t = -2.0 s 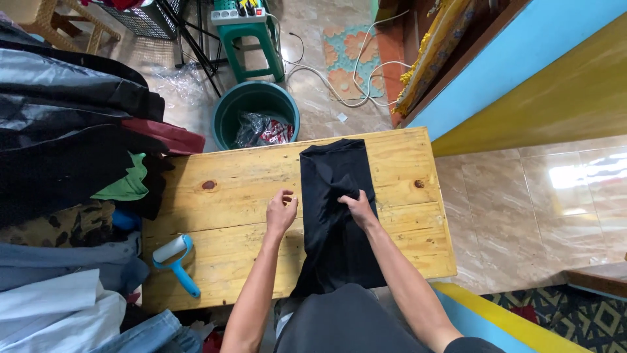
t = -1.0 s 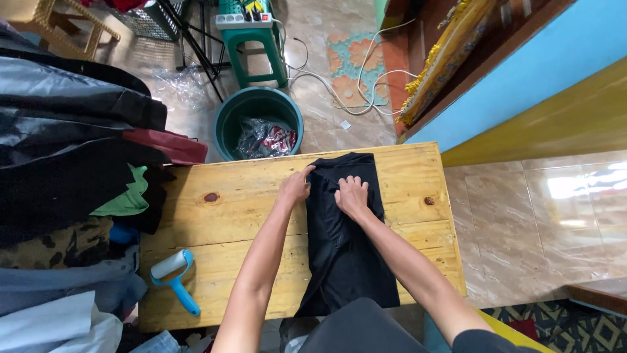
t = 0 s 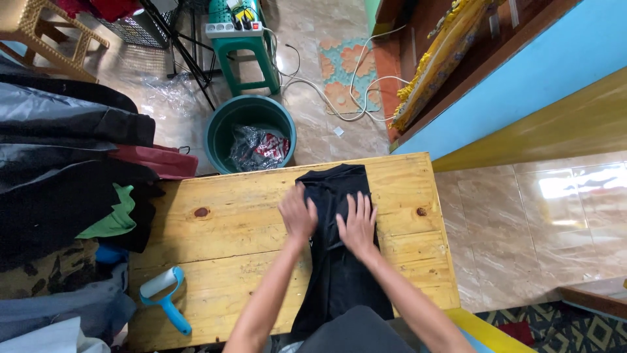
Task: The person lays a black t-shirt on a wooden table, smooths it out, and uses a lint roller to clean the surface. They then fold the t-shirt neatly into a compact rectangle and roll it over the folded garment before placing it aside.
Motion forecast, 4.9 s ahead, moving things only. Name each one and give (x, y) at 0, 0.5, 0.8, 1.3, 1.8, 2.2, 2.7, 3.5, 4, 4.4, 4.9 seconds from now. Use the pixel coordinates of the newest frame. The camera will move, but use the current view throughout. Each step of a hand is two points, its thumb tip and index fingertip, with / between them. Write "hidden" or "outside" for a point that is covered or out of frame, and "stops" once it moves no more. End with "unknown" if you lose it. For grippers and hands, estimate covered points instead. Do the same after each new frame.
black t-shirt: (340, 245) (329, 238) (324, 242) (324, 244) (328, 243) (334, 242) (332, 236) (331, 245) (326, 245) stops
left hand: (310, 201)/(304, 185) (320, 233)/(308, 211) (300, 251)/(285, 226) (299, 293)/(291, 291) (323, 292)/(315, 302) (337, 300)/(335, 301) (338, 338)/(331, 325) (298, 305)/(309, 304) (300, 310)/(299, 310) (295, 307)/(288, 304) (310, 323)/(305, 326)
right hand: (338, 217)/(348, 196) (322, 224)/(330, 202) (326, 210)/(339, 192) (328, 188)/(329, 186) (337, 217)/(338, 217) (342, 309)/(333, 302) (331, 311)/(329, 304) (307, 324)/(311, 318) (320, 340)/(322, 336) (325, 320)/(327, 317) (336, 334)/(342, 335)

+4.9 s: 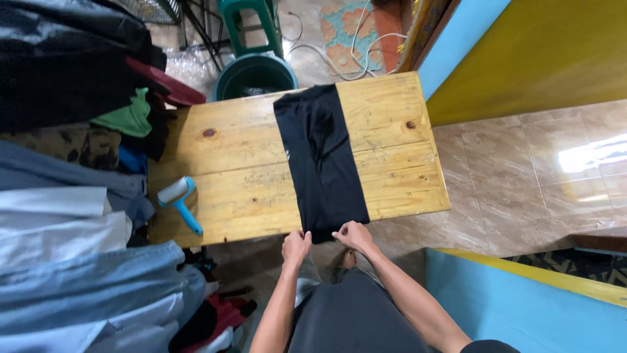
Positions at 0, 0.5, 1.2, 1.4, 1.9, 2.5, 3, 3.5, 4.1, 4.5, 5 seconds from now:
left hand: (309, 231)/(306, 237) (282, 160)/(283, 161) (323, 111)/(326, 98) (323, 111)/(326, 101) (322, 111)/(334, 96) (321, 113)/(333, 100) (319, 117)/(335, 108) (334, 101)/(336, 97) (279, 108)/(280, 102) (287, 111)/(282, 110) (285, 108)/(283, 109)
right hand: (332, 234)/(338, 237) (316, 198)/(324, 193) (326, 137)/(328, 137) (330, 140)/(332, 138) (330, 141)/(335, 139) (325, 142)/(328, 138) (322, 142)/(326, 139) (342, 138)/(347, 147) (322, 168)/(327, 170) (291, 199)/(301, 201) (297, 198)/(303, 200)

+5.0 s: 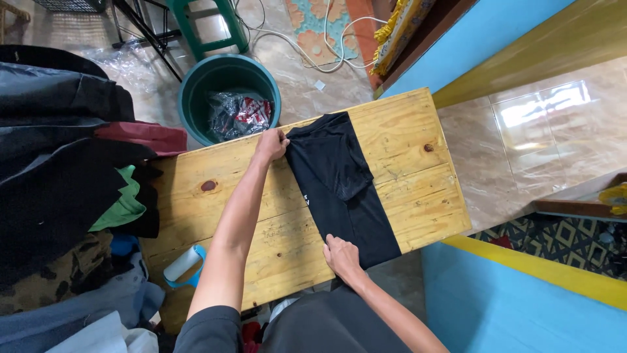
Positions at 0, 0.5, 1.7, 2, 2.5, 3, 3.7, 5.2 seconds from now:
left hand: (289, 141)/(285, 141) (286, 137)/(281, 134) (316, 180)/(313, 162) (349, 223)/(338, 198) (352, 200)/(332, 179) (310, 182)/(306, 165) (301, 169)/(294, 161) (300, 181)/(289, 183)
right hand: (324, 247)/(330, 247) (329, 242)/(336, 245) (354, 205)/(362, 204) (350, 171)/(362, 168) (346, 174)/(353, 176) (324, 192)/(334, 190) (322, 159)/(312, 149) (316, 151)/(322, 144)

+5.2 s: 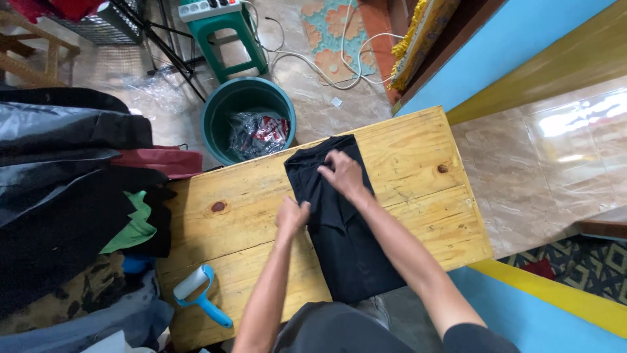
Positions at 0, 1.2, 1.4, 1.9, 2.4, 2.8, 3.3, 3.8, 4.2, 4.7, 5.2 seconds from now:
left hand: (306, 200)/(295, 202) (295, 174)/(289, 171) (301, 172)/(298, 161) (338, 174)/(329, 152) (349, 223)/(333, 203) (340, 208)/(328, 190) (348, 301)/(331, 285) (330, 287)/(326, 291) (343, 315)/(333, 311) (341, 299)/(331, 293) (341, 310)/(337, 302)
right hand: (319, 171)/(326, 163) (304, 225)/(306, 218) (314, 224)/(319, 211) (322, 239)/(330, 213) (350, 235)/(350, 212) (357, 211)/(352, 196) (388, 277)/(399, 273) (398, 270)/(399, 271) (388, 299)/(391, 295) (354, 306)/(357, 300) (356, 327)/(356, 325)

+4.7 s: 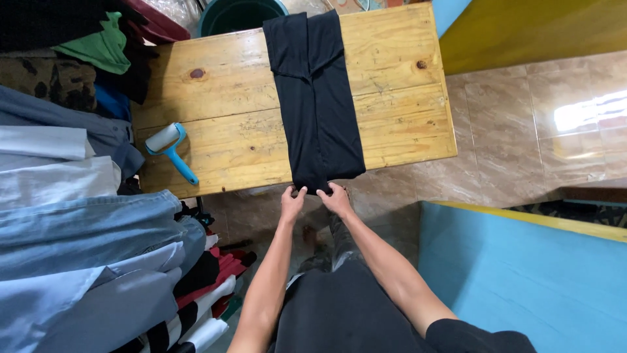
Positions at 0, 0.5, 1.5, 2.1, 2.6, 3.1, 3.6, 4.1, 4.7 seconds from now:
black t-shirt: (316, 103) (318, 108) (318, 105) (322, 128) (320, 163) (317, 118) (319, 115) (315, 104) (317, 99)
left hand: (306, 187)/(298, 185) (302, 191)/(300, 187) (301, 182)/(300, 192) (318, 221)/(313, 224) (302, 247)/(310, 247) (290, 186)/(302, 172) (291, 71)/(286, 82) (272, 62)/(273, 67) (274, 51)/(274, 61)
right hand: (316, 191)/(321, 190) (312, 199)/(313, 200) (356, 180)/(359, 186) (359, 216)/(364, 220) (374, 241)/(370, 234) (385, 154)/(388, 163) (340, 66)/(344, 63) (335, 44)/(334, 43) (336, 33)/(341, 34)

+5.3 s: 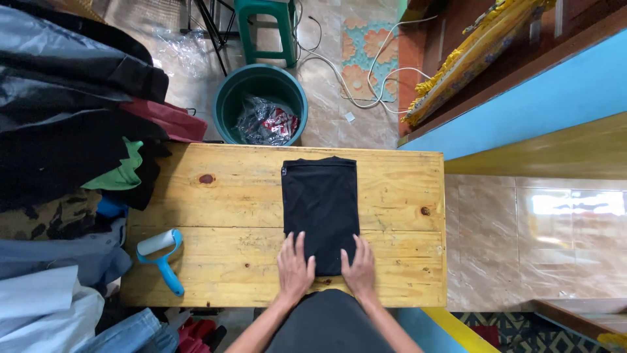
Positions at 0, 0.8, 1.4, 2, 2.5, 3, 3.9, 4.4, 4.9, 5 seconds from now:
blue lint roller: (161, 258) (161, 258) (159, 255) (250, 220) (334, 178) (302, 270) (278, 196) (342, 216) (344, 191) (344, 216)
left hand: (311, 256)/(301, 231) (290, 265)/(281, 259) (198, 277)/(175, 273) (264, 245)/(258, 245) (341, 193)/(338, 198) (294, 277)/(286, 276) (290, 209)/(289, 210) (347, 233)/(346, 232) (338, 207)/(334, 211) (335, 228)/(328, 225)
right hand: (344, 250)/(356, 235) (348, 268)/(360, 264) (350, 271)/(355, 270) (342, 271)/(344, 271) (341, 274)/(342, 275) (344, 274)/(346, 275) (341, 279)/(345, 281) (349, 276)/(345, 288) (343, 278)/(347, 288) (343, 277)/(347, 287)

